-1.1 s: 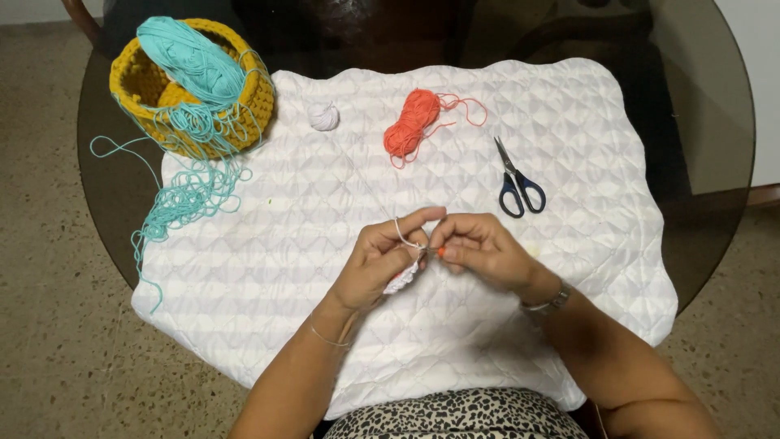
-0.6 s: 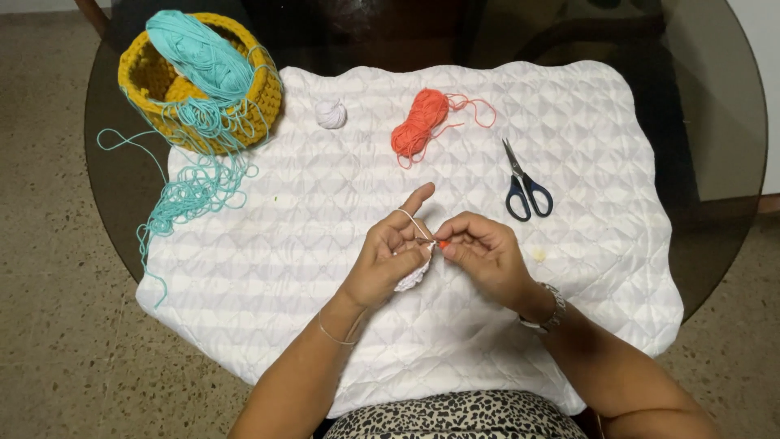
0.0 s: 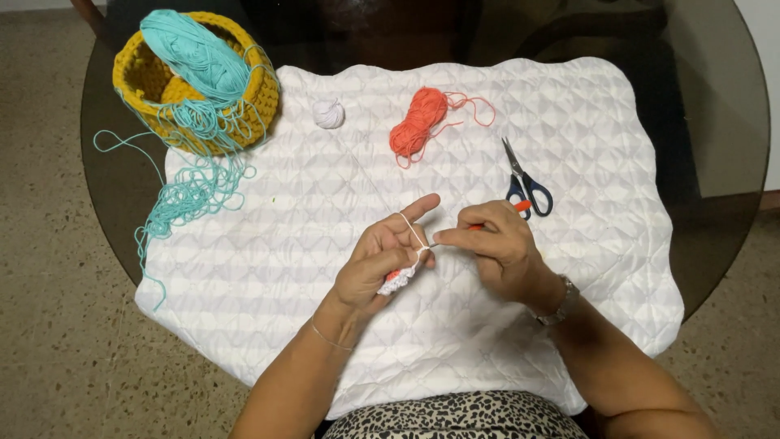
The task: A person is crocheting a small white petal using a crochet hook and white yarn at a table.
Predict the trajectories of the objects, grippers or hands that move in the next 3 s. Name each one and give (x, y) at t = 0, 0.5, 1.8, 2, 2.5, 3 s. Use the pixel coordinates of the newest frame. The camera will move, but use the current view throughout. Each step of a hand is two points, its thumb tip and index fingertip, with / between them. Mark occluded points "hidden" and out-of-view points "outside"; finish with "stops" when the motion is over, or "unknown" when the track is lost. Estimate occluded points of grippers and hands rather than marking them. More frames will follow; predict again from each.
orange-handled crochet hook: (478, 227) (447, 239) (462, 230) (458, 243) (463, 235) (464, 243)
white and coral crochet flower piece: (397, 277) (418, 253) (425, 251) (430, 253) (431, 260) (436, 252)
left hand: (420, 259)/(435, 201) (427, 245)/(417, 195) (440, 255)/(435, 208) (435, 250)/(420, 195) (425, 241)/(439, 211) (439, 273)/(429, 206)
right hand: (469, 230)/(439, 239) (440, 241)/(435, 232) (435, 248)/(442, 228) (443, 254)/(436, 229) (436, 254)/(437, 237) (448, 241)/(448, 232)

